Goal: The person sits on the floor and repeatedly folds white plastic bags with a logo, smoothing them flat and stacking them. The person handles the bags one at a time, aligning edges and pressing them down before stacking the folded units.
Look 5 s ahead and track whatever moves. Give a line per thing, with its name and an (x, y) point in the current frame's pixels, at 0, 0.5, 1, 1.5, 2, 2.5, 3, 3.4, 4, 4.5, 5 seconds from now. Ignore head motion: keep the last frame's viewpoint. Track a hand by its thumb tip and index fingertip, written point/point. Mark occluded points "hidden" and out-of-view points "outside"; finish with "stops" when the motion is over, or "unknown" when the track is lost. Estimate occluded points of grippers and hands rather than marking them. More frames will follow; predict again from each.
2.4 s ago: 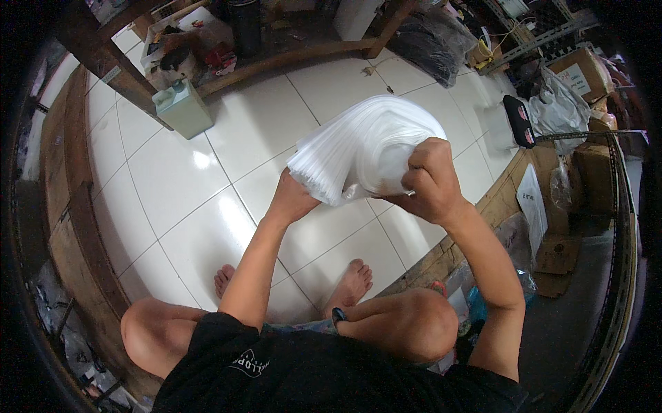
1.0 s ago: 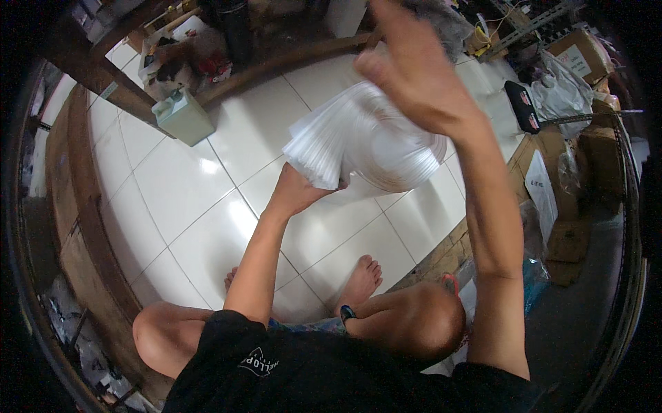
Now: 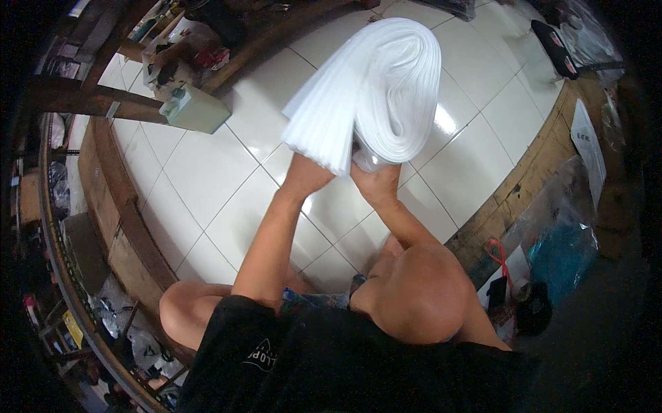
stack of white plastic bags with cartoon logo: (370, 95) (372, 91) (354, 150) (347, 149) (368, 148) (369, 149) (365, 148) (370, 148) (370, 148) (359, 152) (361, 153)
left hand: (356, 153)/(344, 118) (342, 120)/(343, 121) (306, 122)/(308, 127) (293, 132)/(295, 137) (289, 133)/(291, 140) (285, 140)/(277, 141) (284, 149)/(266, 149) (289, 151)/(274, 152) (291, 153)/(277, 153) (317, 225)/(320, 236) (322, 213)/(324, 222)
right hand: (346, 160)/(386, 123) (402, 135)/(418, 124) (404, 135)/(410, 127) (355, 156)/(351, 152) (451, 128)/(458, 119) (444, 135)/(450, 140) (441, 138)/(451, 140) (446, 136)/(454, 137) (450, 134)/(461, 134) (315, 95)/(312, 77) (306, 97)/(301, 85)

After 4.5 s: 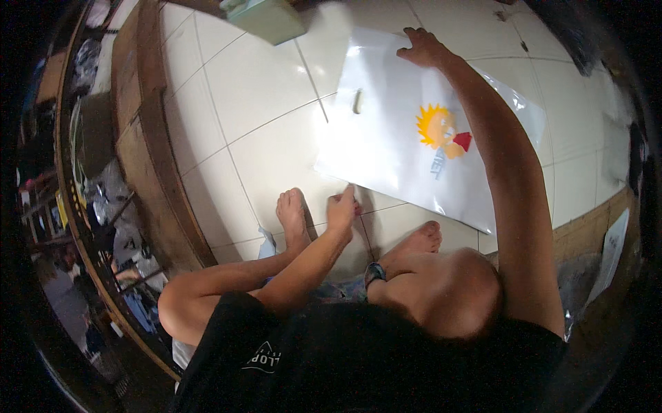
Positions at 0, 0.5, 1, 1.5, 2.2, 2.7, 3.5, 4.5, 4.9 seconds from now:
left hand: (350, 185)/(348, 195) (361, 174)/(357, 182) (355, 172)/(350, 181) (354, 102)/(330, 101) (344, 104)/(332, 94) (395, 120)/(381, 96) (394, 171)/(383, 138) (495, 140)/(497, 107) (425, 95)/(414, 60)
right hand: (405, 52)/(409, 32) (394, 49)/(392, 34) (392, 50)/(395, 35) (522, 165)/(524, 172) (474, 196)/(501, 179) (468, 195)/(494, 176) (473, 198)/(496, 179) (493, 130)/(511, 105) (495, 132)/(514, 108)

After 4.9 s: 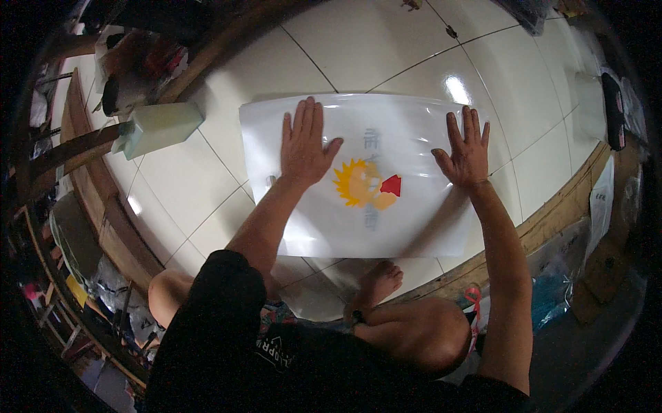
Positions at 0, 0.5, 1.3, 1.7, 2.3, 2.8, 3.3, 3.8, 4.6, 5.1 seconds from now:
stack of white plastic bags with cartoon logo: (360, 178) (365, 176) (365, 177) (366, 175) (366, 178) (366, 180) (365, 170) (365, 178) (346, 187) (344, 180)
left hand: (343, 139)/(321, 104) (333, 115)/(335, 93) (326, 105)/(328, 97) (328, 100)/(328, 89) (325, 98)/(328, 88) (258, 146)/(233, 136) (273, 164)/(248, 162) (271, 169)/(278, 166) (276, 169)/(282, 176) (282, 175)/(287, 178)
right hand: (434, 149)/(452, 113) (434, 122)/(432, 97) (434, 108)/(434, 98) (441, 106)/(436, 93) (424, 99)/(417, 92) (477, 149)/(492, 142) (464, 170)/(471, 166) (466, 174)/(469, 164) (424, 180)/(439, 162) (412, 168)/(432, 142)

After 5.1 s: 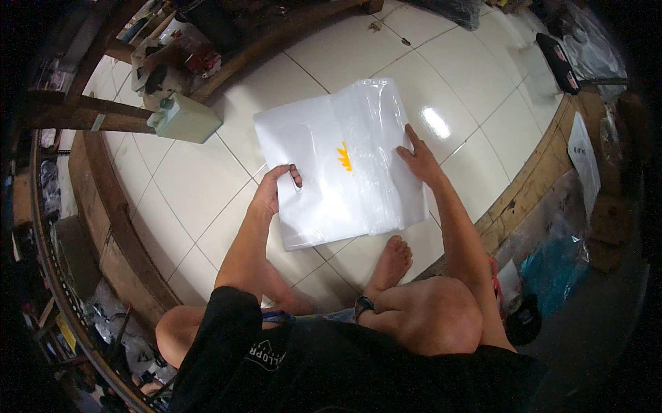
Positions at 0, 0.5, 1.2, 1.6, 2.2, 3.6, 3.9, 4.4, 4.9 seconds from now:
stack of white plastic bags with cartoon logo: (343, 165) (345, 162) (348, 115) (358, 88) (618, 139) hidden hidden hidden hidden
left hand: (290, 165)/(295, 168) (302, 161)/(301, 169) (276, 164)/(285, 160) (284, 131)/(287, 134) unknown
right hand: (399, 148)/(411, 128) (393, 147)/(400, 143) (413, 159)/(424, 144) (427, 137)/(435, 125) (583, 220)/(588, 214) unknown

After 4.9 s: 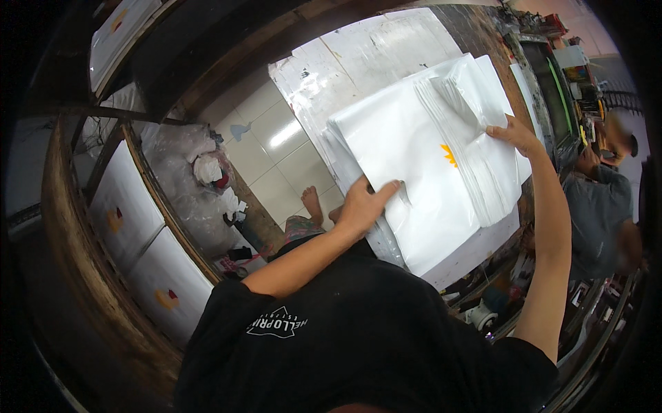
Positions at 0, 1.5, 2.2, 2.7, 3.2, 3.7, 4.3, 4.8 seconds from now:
stack of white plastic bags with cartoon logo: (432, 160) (429, 159) (432, 155) (436, 146) (434, 151) (438, 150) (440, 149) (433, 147)
left hand: (393, 182)/(383, 170) (348, 133)/(340, 121) (345, 134)/(337, 121) (343, 135)/(337, 122) (338, 137)/(329, 125) (341, 135)/(334, 123) (342, 135)/(334, 123) (365, 75)/(347, 55)
right hand: (488, 130)/(489, 118) (485, 131)/(491, 110) (471, 153)/(480, 117) (524, 116)/(525, 102) (471, 147)/(479, 116) (460, 154)/(466, 124) (521, 121)/(526, 109) (503, 192)/(510, 195)

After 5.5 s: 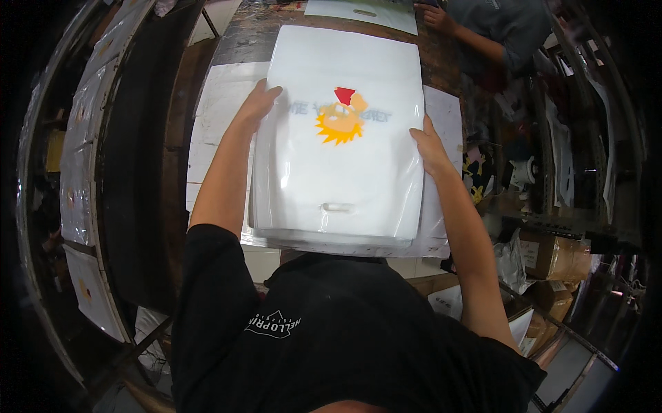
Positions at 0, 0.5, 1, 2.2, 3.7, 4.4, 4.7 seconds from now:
stack of white plastic bags with cartoon logo: (343, 134) (341, 138) (343, 132) (389, 156) hidden hidden hidden
left hand: (281, 89)/(271, 81) (274, 110)/(269, 98) (270, 107)/(259, 95) (354, 307)/(360, 300) (234, 310)/(239, 307) (215, 353)/(221, 343) (213, 355)/(220, 344)
right hand: (411, 130)/(416, 112) (414, 137)/(418, 121) (405, 134)/(411, 116) (366, 376)/(368, 374) (202, 400)/(198, 393) (199, 393)/(198, 391) (199, 392)/(198, 391)

